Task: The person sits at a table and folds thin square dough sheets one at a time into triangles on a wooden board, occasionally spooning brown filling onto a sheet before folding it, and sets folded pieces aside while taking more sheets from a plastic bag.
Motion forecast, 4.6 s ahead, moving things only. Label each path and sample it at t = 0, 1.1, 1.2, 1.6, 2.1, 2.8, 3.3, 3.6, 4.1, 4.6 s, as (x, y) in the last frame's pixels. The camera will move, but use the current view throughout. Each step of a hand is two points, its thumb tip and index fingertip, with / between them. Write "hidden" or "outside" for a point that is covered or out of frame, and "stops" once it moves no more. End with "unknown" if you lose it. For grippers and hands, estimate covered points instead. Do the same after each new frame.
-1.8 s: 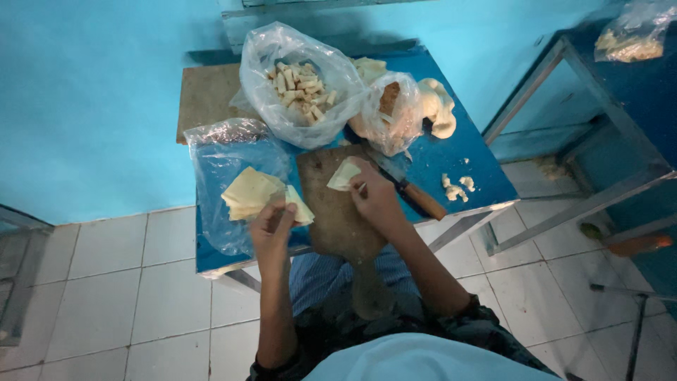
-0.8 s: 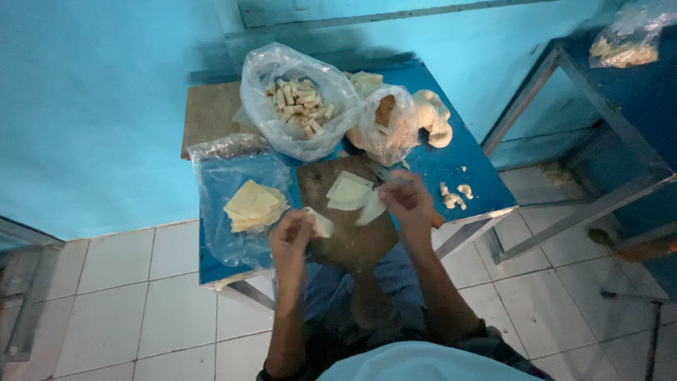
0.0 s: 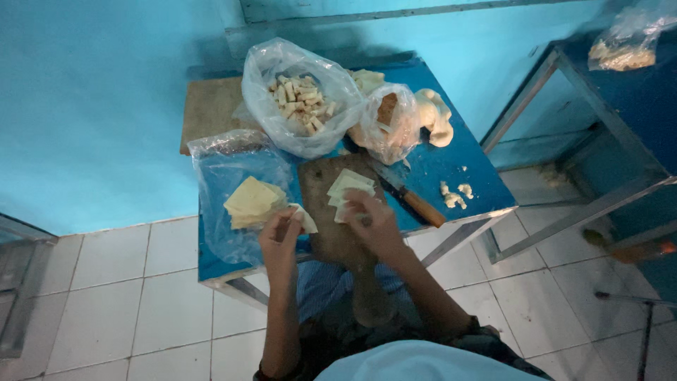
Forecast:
thin square dough sheet: (304, 219) (361, 214) stops
thin square dough sheet: hidden hidden hidden hidden (259, 197) (263, 196) (217, 188) (256, 200) (365, 231) (359, 232)
left hand: (296, 215)/(299, 211) (345, 217)/(341, 210) (349, 220)/(345, 211) (282, 210)/(278, 200) (262, 205)/(258, 199) (266, 207)/(258, 197) (197, 181)/(199, 181) (237, 201)/(242, 198) (347, 224)/(346, 208) (348, 235)/(343, 211)
right hand: (346, 214)/(347, 195) (367, 210)/(375, 182) (367, 210)/(375, 184) (371, 215)/(378, 193) (369, 217)/(370, 203) (365, 219)/(365, 208) (367, 218)/(367, 206) (366, 223)/(359, 203) (375, 227)/(373, 198) (365, 231)/(371, 200)

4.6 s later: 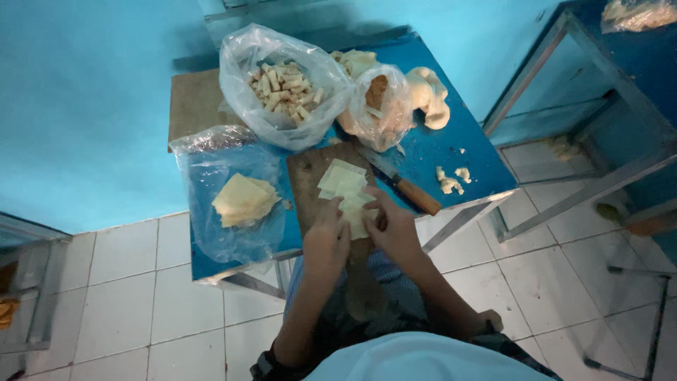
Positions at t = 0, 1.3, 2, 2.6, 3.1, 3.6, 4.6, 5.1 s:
left hand: (346, 224)/(340, 199) (348, 228)/(339, 215) (351, 228)/(340, 214) (350, 229)/(340, 213) (352, 229)/(338, 211) (353, 229)/(340, 211) (353, 232)/(349, 217) (353, 231)/(351, 215)
right hand: (364, 218)/(369, 187) (478, 177)/(462, 168) (469, 165)/(452, 154) (468, 181)/(440, 168) (475, 172)/(452, 158) (477, 174)/(461, 162) (380, 209)/(358, 194) (381, 200)/(358, 188)

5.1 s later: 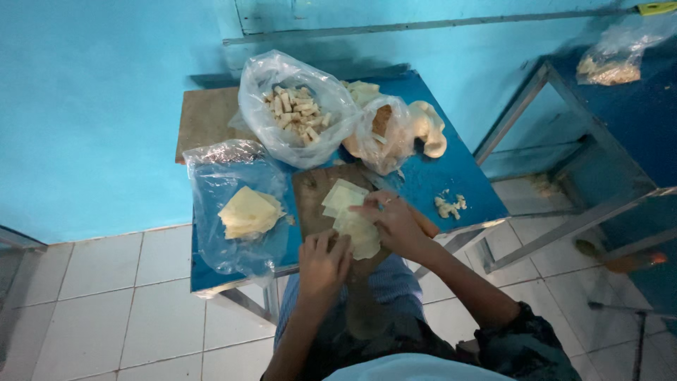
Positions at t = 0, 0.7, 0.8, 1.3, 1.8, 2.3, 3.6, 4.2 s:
left hand: (349, 253)/(347, 236) (353, 250)/(350, 235) (353, 250)/(350, 235) (354, 249)/(351, 234) (353, 250)/(350, 234) (353, 251)/(350, 235) (332, 210)/(328, 197) (337, 205)/(330, 190)
right hand: (376, 223)/(355, 211) (382, 227)/(364, 211) (382, 218)/(356, 200) (379, 206)/(357, 197) (367, 207)/(344, 188) (362, 200)/(352, 183) (364, 198)/(350, 185) (356, 198)/(351, 170)

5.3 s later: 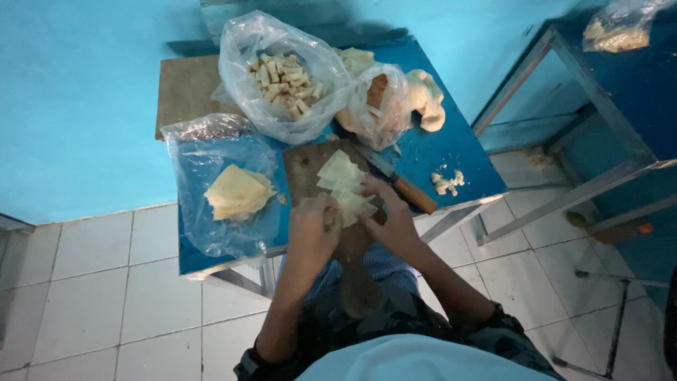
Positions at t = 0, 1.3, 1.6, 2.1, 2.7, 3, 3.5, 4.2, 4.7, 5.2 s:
thin square dough sheet: (354, 211) (355, 227) stops
small white plastic spoon: (373, 110) (373, 110) (373, 110) (373, 110) (373, 110) (373, 110) (381, 103) (391, 94) (398, 145) (378, 212)
left hand: (337, 214)/(333, 206) (326, 201)/(317, 188) (327, 180)/(324, 166) (329, 183)/(326, 162) (333, 183)/(329, 162) (332, 185)/(326, 164) (335, 186)/(327, 166) (334, 179)/(323, 152) (343, 234)/(326, 220) (337, 230)/(323, 216)
right hand: (359, 213)/(363, 183) (463, 176)/(446, 162) (455, 182)/(437, 171) (369, 168)/(346, 151) (356, 166)/(339, 148) (387, 127)/(385, 105) (377, 93)/(384, 69) (416, 89)/(444, 68) (436, 142)/(455, 120) (406, 206)/(428, 176)

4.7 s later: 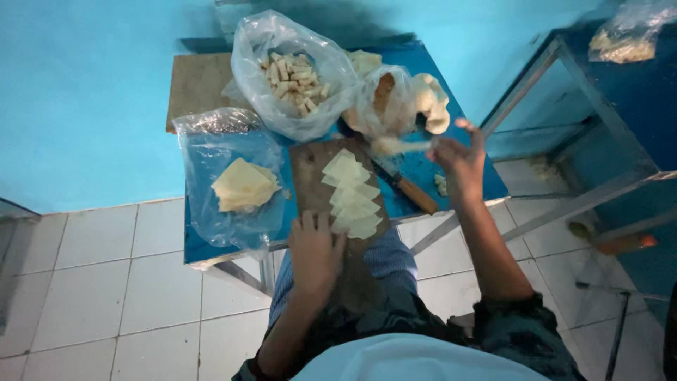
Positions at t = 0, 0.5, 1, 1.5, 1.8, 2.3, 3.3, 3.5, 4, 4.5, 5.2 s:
small white plastic spoon: (402, 146) (380, 210) (375, 212) (373, 213) (372, 212) (374, 211) (381, 109) stops
left hand: (345, 233)/(329, 218) (339, 229)/(325, 215) (336, 232)/(329, 219) (333, 227)/(327, 209) (338, 227)/(331, 206) (340, 225)/(333, 204) (344, 232)/(340, 206) (342, 233)/(337, 205) (343, 227)/(334, 202) (350, 234)/(342, 209) (347, 237)/(340, 205)
right hand: (440, 146)/(460, 125) (407, 208)/(430, 178) (404, 213)/(429, 191) (404, 213)/(423, 195) (408, 214)/(430, 197) (413, 212)/(430, 198) (418, 123)/(426, 90) (386, 209)/(390, 188) (371, 229)/(383, 196) (367, 232)/(384, 206) (362, 249)/(366, 224)

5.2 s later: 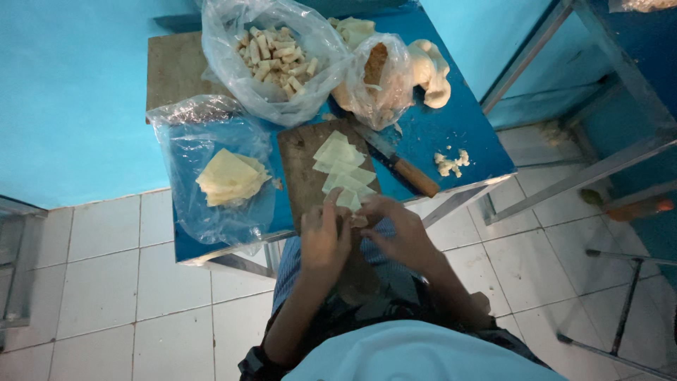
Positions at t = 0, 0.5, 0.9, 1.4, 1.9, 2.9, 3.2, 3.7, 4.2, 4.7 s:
thin square dough sheet: (352, 208) (350, 207) (352, 203) (350, 203) (350, 203) (344, 191) (339, 183) (347, 179) (353, 183) hidden
left hand: (347, 221)/(338, 189) (350, 230)/(339, 191) (344, 216)/(343, 191) (343, 210)/(341, 187) (341, 211)/(343, 203) (336, 199)/(338, 190) (336, 189)/(333, 173) (347, 195)/(332, 165) (319, 185)/(304, 160) (330, 191)/(314, 174)
right hand: (364, 232)/(366, 207) (362, 213)/(363, 196) (361, 215)/(360, 190) (363, 217)/(354, 188) (356, 205)/(351, 181) (357, 198)/(347, 176) (348, 198)/(343, 178) (359, 186)/(364, 154) (354, 185)/(350, 141) (382, 77)/(388, 50)

